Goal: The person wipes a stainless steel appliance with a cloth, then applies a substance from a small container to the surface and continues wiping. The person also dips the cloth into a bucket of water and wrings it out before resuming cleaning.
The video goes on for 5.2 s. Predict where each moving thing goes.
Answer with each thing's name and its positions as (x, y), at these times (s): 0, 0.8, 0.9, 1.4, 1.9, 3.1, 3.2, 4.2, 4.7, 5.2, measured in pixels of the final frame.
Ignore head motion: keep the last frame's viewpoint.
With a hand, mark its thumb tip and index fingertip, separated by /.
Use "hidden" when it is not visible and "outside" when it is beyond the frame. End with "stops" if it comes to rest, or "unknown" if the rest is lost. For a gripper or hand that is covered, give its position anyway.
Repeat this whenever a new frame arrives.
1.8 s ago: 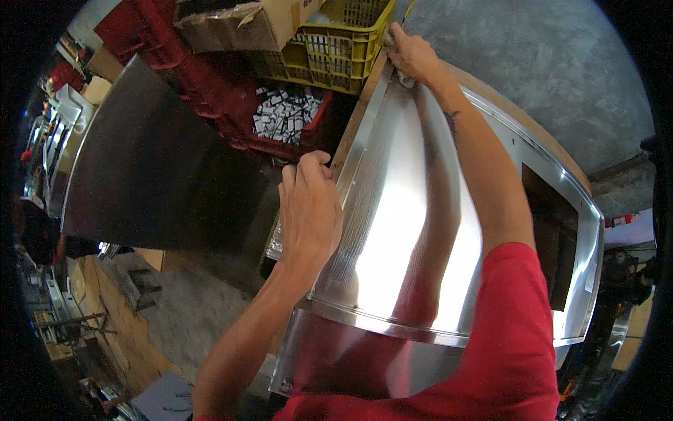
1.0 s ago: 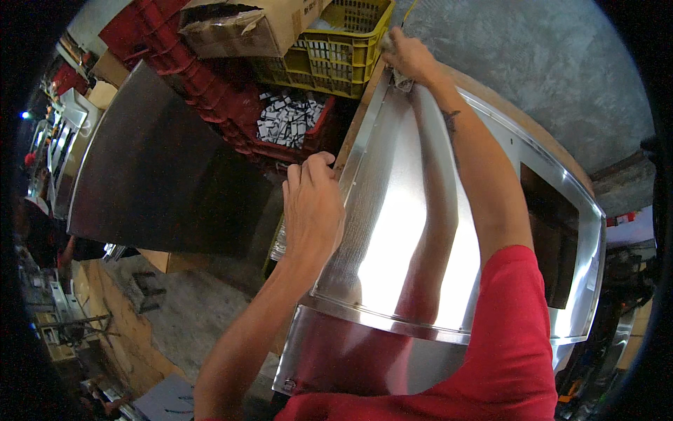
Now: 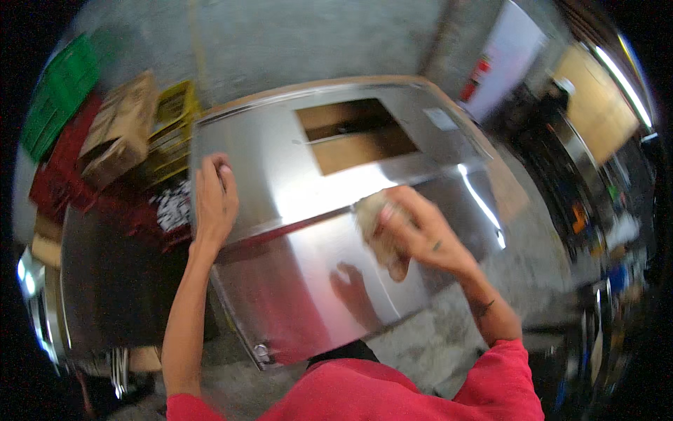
beige cloth rag: (376, 226) (513, 281) (522, 266) (539, 195) (503, 187) (480, 156) (479, 157) (476, 142) (471, 154) (470, 153)
left hand: (225, 171)/(224, 160) (526, 262)/(510, 245) (534, 246)/(519, 231) (539, 196)/(535, 189) (536, 181)/(525, 168) (504, 210)/(497, 203) (503, 211)/(496, 203) (447, 147)/(443, 139) (446, 150)/(441, 139) (446, 153)/(441, 139)
right hand: (383, 210)/(383, 205) (533, 283)/(498, 277) (538, 274)/(504, 267) (544, 216)/(517, 217) (533, 183)/(518, 186) (487, 168)/(483, 160) (485, 168)/(481, 159) (485, 149)/(479, 145) (481, 157)/(474, 154) (481, 155)/(474, 154)

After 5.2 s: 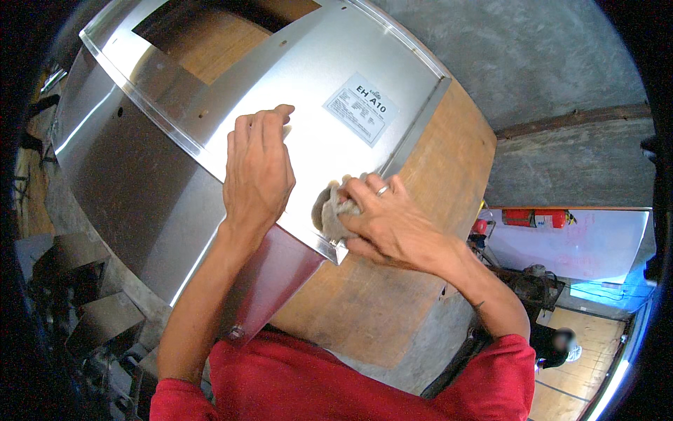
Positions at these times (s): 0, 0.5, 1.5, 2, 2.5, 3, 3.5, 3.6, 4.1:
beige cloth rag: (336, 212) (323, 220) (348, 185) (327, 214) (369, 162) (407, 108) (346, 188) (382, 135) (386, 123)
right hand: (349, 243)/(343, 222) (340, 253)/(332, 235) (368, 206)/(360, 187) (349, 238)/(342, 218) (378, 188)/(375, 171) (409, 133)/(409, 117) (361, 212)/(360, 194) (388, 160)/(390, 145) (394, 146)/(398, 132)

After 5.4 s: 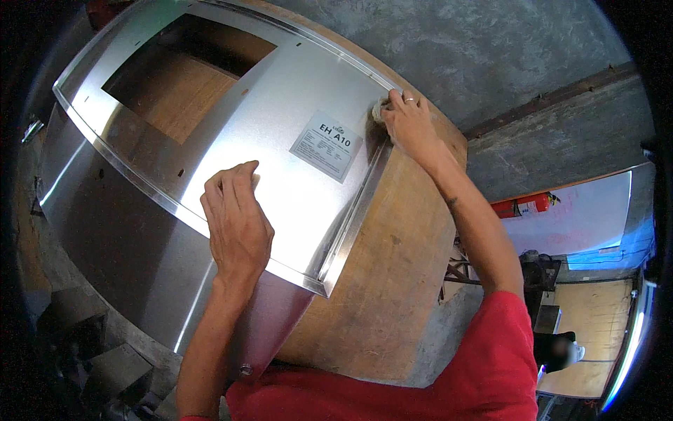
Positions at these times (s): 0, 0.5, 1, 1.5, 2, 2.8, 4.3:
beige cloth rag: (381, 112) (395, 109) (401, 91) (400, 97) (387, 108) stops
right hand: (384, 125)/(387, 124) (397, 119)/(398, 118) (410, 100)/(406, 97) (410, 108)/(406, 106) (403, 118)/(399, 111) (400, 113)/(395, 108) (394, 116)/(398, 115)

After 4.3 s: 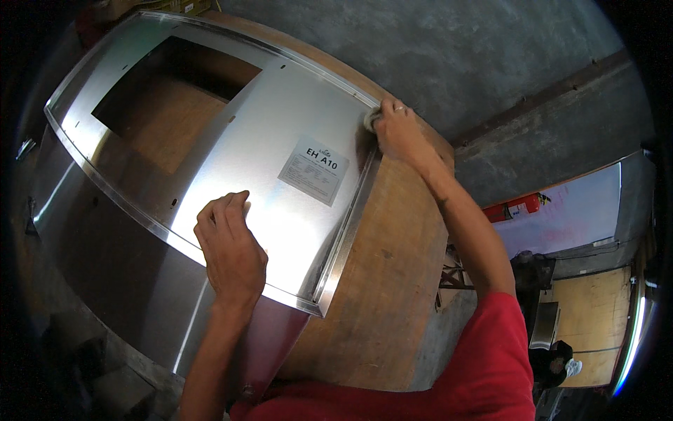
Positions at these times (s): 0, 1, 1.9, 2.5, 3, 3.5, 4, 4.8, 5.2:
beige cloth rag: (372, 122) (371, 124) (390, 97) (389, 102) (399, 106) (400, 106) (408, 100) (430, 121) (384, 112)
left hand: (239, 218)/(240, 196) (236, 219)/(232, 197) (219, 227)/(221, 197) (219, 225)/(221, 194) (225, 223)/(225, 193) (236, 221)/(235, 196) (244, 216)/(239, 198) (246, 228)/(248, 196) (243, 225)/(247, 195)
right hand: (378, 132)/(382, 130) (366, 139)/(370, 136) (382, 97)/(379, 103) (385, 95)/(381, 97) (389, 99)/(387, 100) (397, 94)/(393, 96) (392, 93)/(395, 96) (442, 107)/(445, 106) (385, 110)/(387, 96)

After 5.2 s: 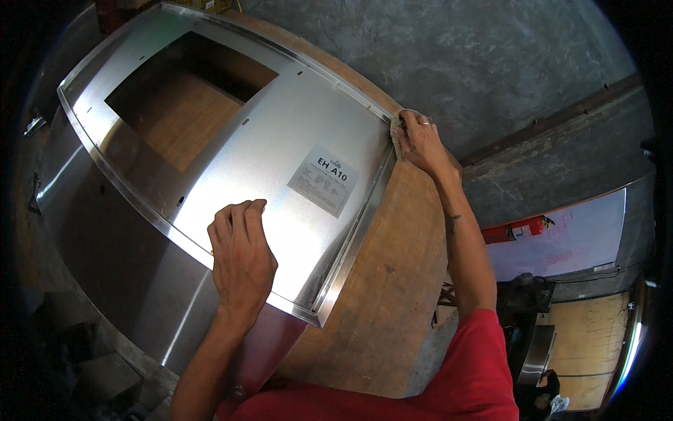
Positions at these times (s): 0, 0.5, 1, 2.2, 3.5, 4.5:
beige cloth rag: (399, 133) (397, 112) (363, 179) (384, 331) (356, 342) (367, 357)
left hand: (251, 233)/(258, 205) (252, 227)/(255, 204) (253, 229)/(258, 202) (246, 286)/(267, 272) (378, 180)/(368, 158) (391, 137)/(390, 113)
right hand: (400, 131)/(403, 117) (399, 134)/(389, 114) (361, 215)/(340, 185) (428, 331)/(451, 307) (380, 337)/(378, 328) (358, 343)/(358, 335)

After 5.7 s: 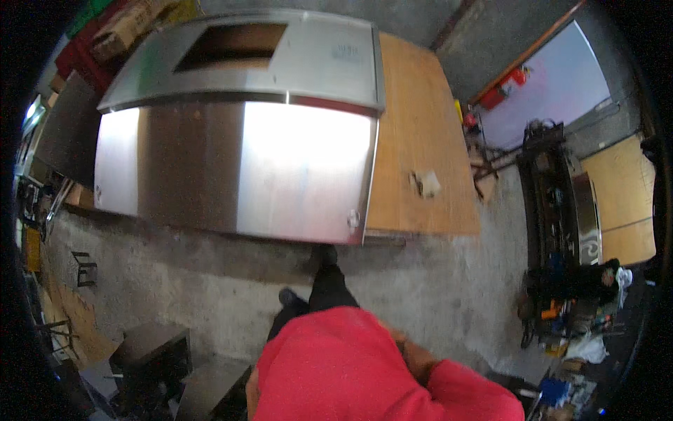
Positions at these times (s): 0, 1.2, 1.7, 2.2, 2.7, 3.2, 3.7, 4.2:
small round container: hidden (319, 233) (341, 251) (382, 283) (378, 248) (364, 209) (364, 92) (335, 63)
thin orange applicator brush: hidden hidden hidden hidden (402, 245) (390, 208) (426, 86) (373, 20)
left hand: (265, 362)/(271, 366) (339, 239)/(331, 233) (337, 240)/(328, 237) (386, 290)/(379, 273) (382, 265)/(375, 233) (363, 228)/(358, 188) (368, 109)/(354, 78) (342, 72)/(325, 52)
right hand: (368, 330)/(375, 334) (397, 310)/(408, 306) (396, 309)/(407, 304) (408, 286)/(409, 278) (394, 246)/(394, 236) (399, 210)/(403, 203) (428, 77)/(426, 79) (375, 17)/(377, 17)

